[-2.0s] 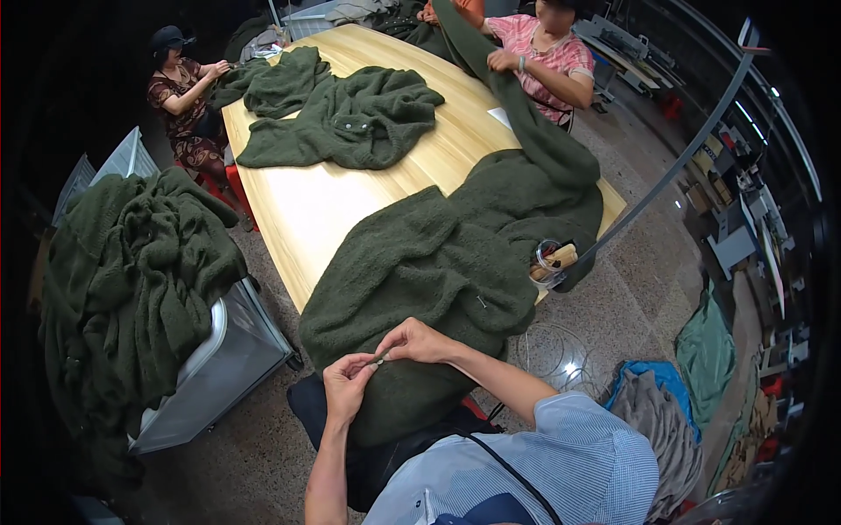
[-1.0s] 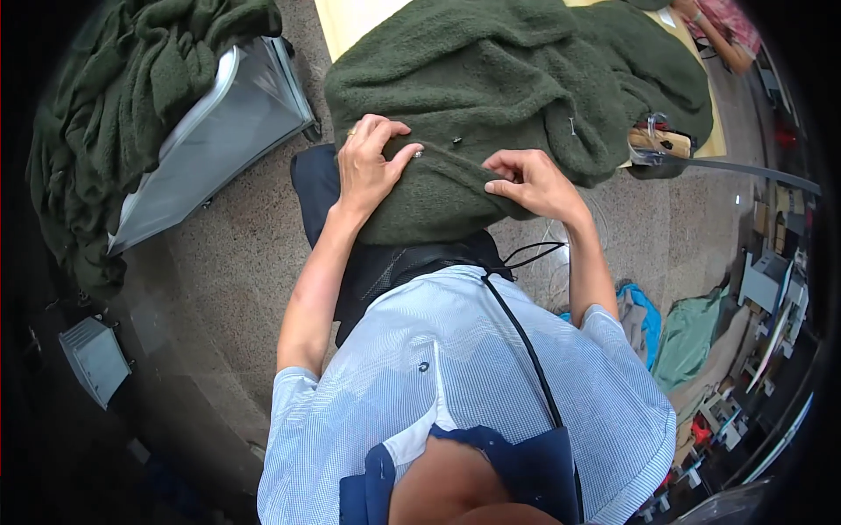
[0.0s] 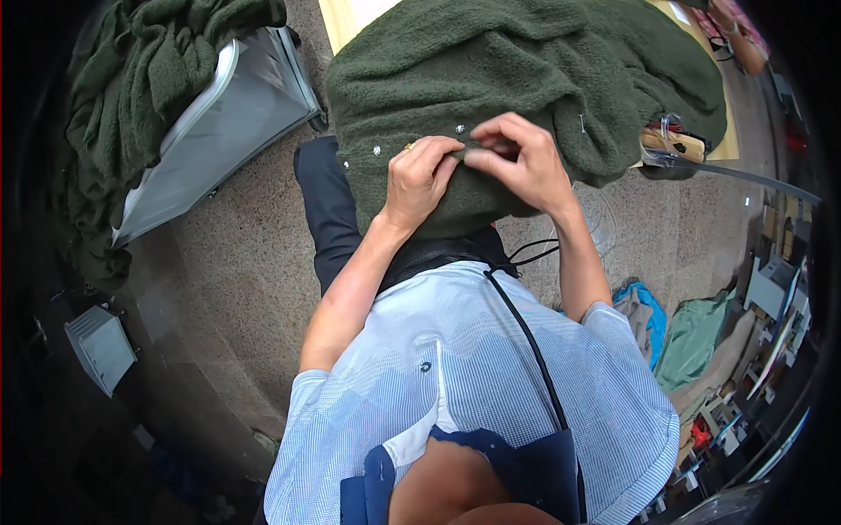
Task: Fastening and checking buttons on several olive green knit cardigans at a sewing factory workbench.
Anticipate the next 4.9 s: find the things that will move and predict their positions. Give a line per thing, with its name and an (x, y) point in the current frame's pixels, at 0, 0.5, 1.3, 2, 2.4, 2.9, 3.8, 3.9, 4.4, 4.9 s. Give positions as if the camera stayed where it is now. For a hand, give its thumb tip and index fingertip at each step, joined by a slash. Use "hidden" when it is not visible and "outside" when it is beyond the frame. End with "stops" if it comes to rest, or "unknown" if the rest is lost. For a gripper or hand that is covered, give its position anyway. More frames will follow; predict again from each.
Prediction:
olive green knit cardigan: (476, 105) (473, 110) (470, 114) (470, 120) (468, 108) (465, 84) stops
right hand: (471, 159)/(476, 134) (468, 155)/(466, 140) (474, 156)/(470, 154) (462, 156)/(463, 146) (470, 160)/(472, 149) (466, 138)/(464, 133) (467, 138)/(462, 136) (466, 138)/(463, 136) (467, 133)/(464, 128) (466, 143)/(463, 132)

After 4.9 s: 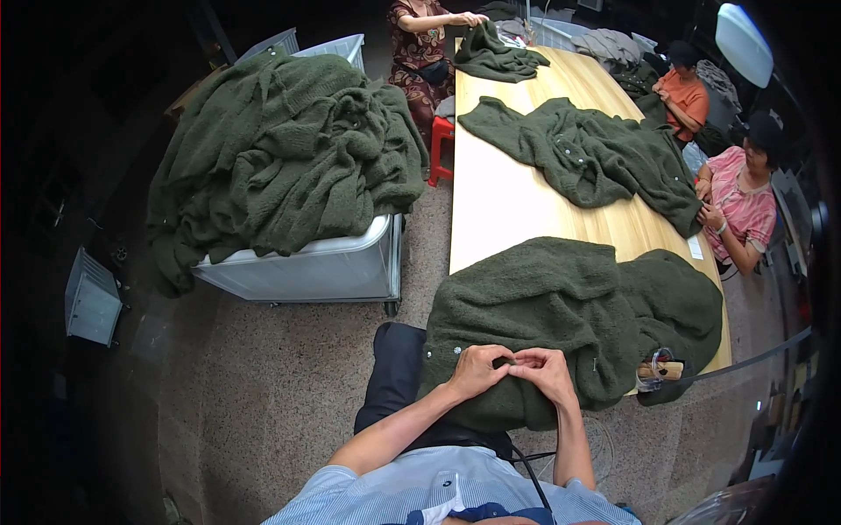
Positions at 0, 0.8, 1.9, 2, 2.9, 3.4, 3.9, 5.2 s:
olive green knit cardigan: (528, 328) (524, 326) (527, 340) (526, 342) (532, 341) (520, 352) (526, 337) (473, 351)
left hand: (511, 365)/(512, 357) (505, 357)/(510, 352) (511, 362)/(515, 358) (512, 361)/(512, 359) (505, 353)/(505, 346) outside/(560, 515) (451, 388)/(445, 365) (360, 346)/(366, 336)
right hand: (515, 366)/(515, 358) (520, 354)/(518, 352) (522, 362)/(524, 349) (521, 362)/(525, 349) (517, 373)/(526, 354) (538, 381)/(540, 375) (550, 371)/(543, 364) (526, 380)/(534, 380)

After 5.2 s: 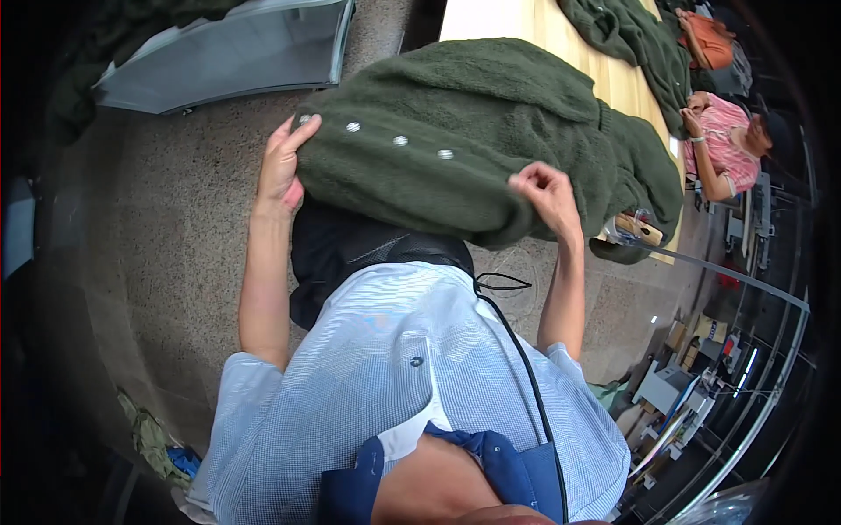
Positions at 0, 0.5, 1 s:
olive green knit cardigan: (463, 138) (422, 141) (210, 197)
left hand: (312, 121)/(319, 109) (186, 143)/(198, 115) unknown
right hand: (513, 186)/(520, 189) (533, 191)/(557, 174) (526, 150)/(529, 132)

